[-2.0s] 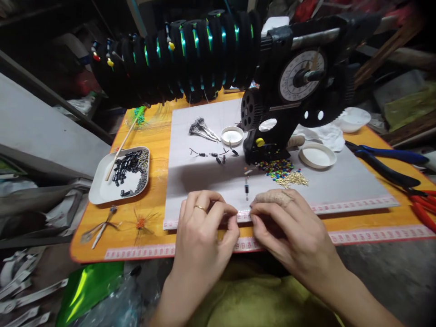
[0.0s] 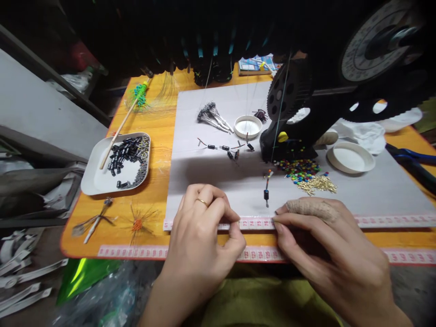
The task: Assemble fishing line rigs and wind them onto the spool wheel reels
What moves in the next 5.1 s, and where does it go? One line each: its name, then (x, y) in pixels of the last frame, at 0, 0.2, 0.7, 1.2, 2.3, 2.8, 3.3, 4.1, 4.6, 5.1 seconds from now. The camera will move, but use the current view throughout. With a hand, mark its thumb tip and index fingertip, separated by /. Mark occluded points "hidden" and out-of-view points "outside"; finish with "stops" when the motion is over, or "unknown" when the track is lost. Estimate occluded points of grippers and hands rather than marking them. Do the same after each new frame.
red-handled scissors: outside outside outside outside outside outside outside (345, 325) (419, 326) outside
fishing line rig with black sinker: (266, 194) (268, 193) (268, 192) (289, 227) (272, 220) (280, 226) (269, 215) (263, 225) (259, 219) (265, 233)
left hand: (228, 221)/(234, 225) (228, 222)/(234, 226) (231, 229)/(241, 233) (263, 269)/(287, 256) (316, 244)/(326, 259) (327, 245)/(317, 246) (298, 241)/(317, 248) (288, 250)/(309, 267) (278, 243)/(299, 264) (266, 242)/(298, 252)
right hand: (281, 224)/(278, 223) (281, 225)/(279, 222) (287, 227)/(285, 228) (328, 283)/(325, 293) (309, 313)/outside (429, 266)/(407, 252) unknown

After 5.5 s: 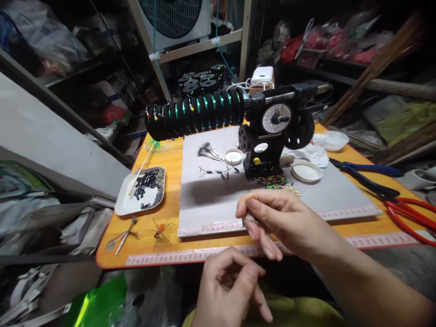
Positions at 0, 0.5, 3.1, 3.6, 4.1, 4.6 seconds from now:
fishing line rig with black sinker: (248, 218) (253, 196) (233, 207) (233, 214) (239, 212) (236, 208)
left hand: (256, 262)/(262, 277) (230, 167)/(223, 150) (215, 261)/(213, 260) (227, 262)/(227, 261) (230, 262)/(229, 261) (240, 269)/(236, 267)
right hand: (243, 200)/(237, 214) (247, 200)/(237, 205) (244, 274)/(247, 289) (247, 273)/(249, 291) (244, 274)/(246, 291) (239, 264)/(237, 272)

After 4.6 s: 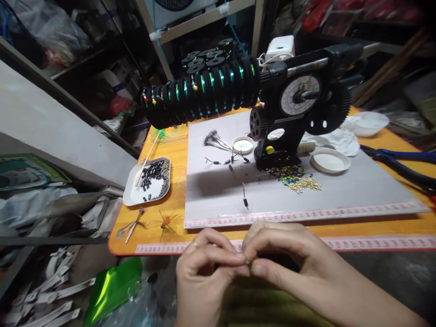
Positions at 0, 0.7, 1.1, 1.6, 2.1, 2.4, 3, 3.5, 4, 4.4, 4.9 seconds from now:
fishing line rig with black sinker: (245, 203) (244, 193) (243, 189) (247, 190) (245, 196) (246, 195) (242, 194) (245, 202) (248, 211) stops
right hand: (248, 263)/(246, 271) (312, 206)/(301, 190) (304, 219)/(293, 205) (293, 244)/(288, 247) (272, 253)/(272, 257) (273, 259)/(274, 262) (274, 269)/(272, 277) (306, 288)/(312, 306) (274, 251)/(278, 247) (271, 251)/(278, 250) (271, 248)/(281, 248)

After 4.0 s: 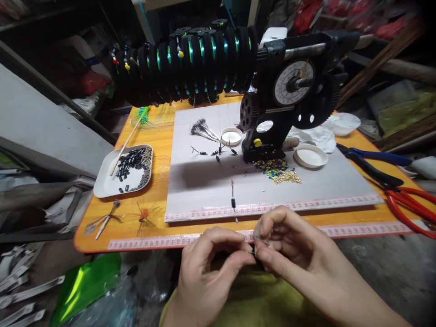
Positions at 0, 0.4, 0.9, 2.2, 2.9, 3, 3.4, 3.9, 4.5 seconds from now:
fishing line rig with black sinker: (233, 203) (236, 204) (235, 204) (236, 203) (250, 196) (246, 200) (255, 197) (239, 212) (222, 208)
small gold fitting: (254, 252) (251, 251) (254, 252) hidden hidden hidden hidden (273, 237) (267, 231)
left hand: (245, 253)/(246, 244) (249, 258)/(244, 244) (260, 267)/(260, 245) (257, 266)/(260, 244) (232, 238)/(234, 238) (232, 237)/(234, 237) (262, 247)/(272, 234) (262, 242)/(277, 240) (243, 235)/(251, 242)
right hand: (256, 242)/(261, 238) (254, 243)/(261, 241) (254, 240)/(263, 239) (258, 238)/(268, 242) (270, 244)/(272, 244) (272, 245)/(272, 247) (296, 246)/(314, 256) (281, 236)/(288, 232) (270, 232)/(265, 237)

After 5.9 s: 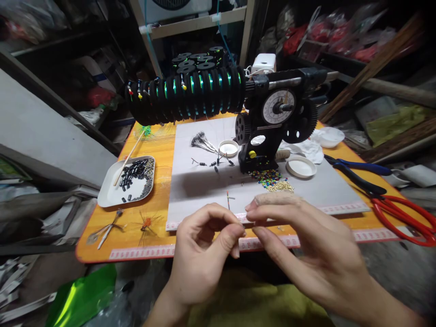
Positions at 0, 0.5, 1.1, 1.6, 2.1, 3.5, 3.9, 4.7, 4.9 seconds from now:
fishing line rig with black sinker: (230, 209) (234, 211) (232, 206) (240, 216) (222, 212) (222, 213) (226, 214) (226, 205) (243, 194)
left hand: (243, 223)/(242, 232) (247, 228)/(243, 236) (239, 225)/(242, 230) (239, 222)/(235, 228) (233, 229)/(235, 232) (240, 239)/(239, 244) (239, 239)/(241, 243) (232, 231)/(240, 231) (226, 222)/(233, 222)
right hand: (263, 230)/(256, 221) (255, 240)/(249, 247) (251, 230)/(242, 224) (250, 226)/(242, 226) (255, 224)/(253, 228) (244, 237)/(239, 245) (248, 233)/(252, 245) (258, 232)/(251, 231) (255, 221)/(247, 220)

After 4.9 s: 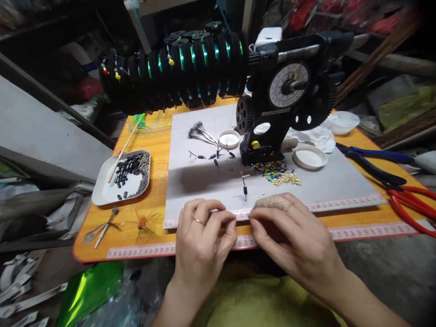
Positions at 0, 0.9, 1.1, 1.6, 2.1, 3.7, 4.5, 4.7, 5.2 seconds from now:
red-handled scissors: (410, 203) (410, 203) (410, 203) (410, 203) (410, 203) (410, 203) (413, 207) (390, 219) (326, 254)
fishing line rig with black sinker: (245, 190) (240, 188) (233, 193) (238, 190) (243, 187) (237, 221) (232, 216) (229, 214) (229, 220)
left hand: (227, 220)/(234, 220) (220, 216)/(226, 216) (220, 217)/(226, 218) (219, 217)/(224, 218) (220, 219)/(225, 220) (261, 224)/(277, 233) (249, 222)/(267, 226) (246, 219)/(267, 226) (239, 229)/(267, 237)
right hand: (258, 219)/(250, 218) (256, 219)/(248, 213) (261, 218)/(254, 212) (261, 215)/(256, 210) (264, 217)/(258, 213) (275, 277)/(274, 300) (434, 215)/(430, 191) unknown

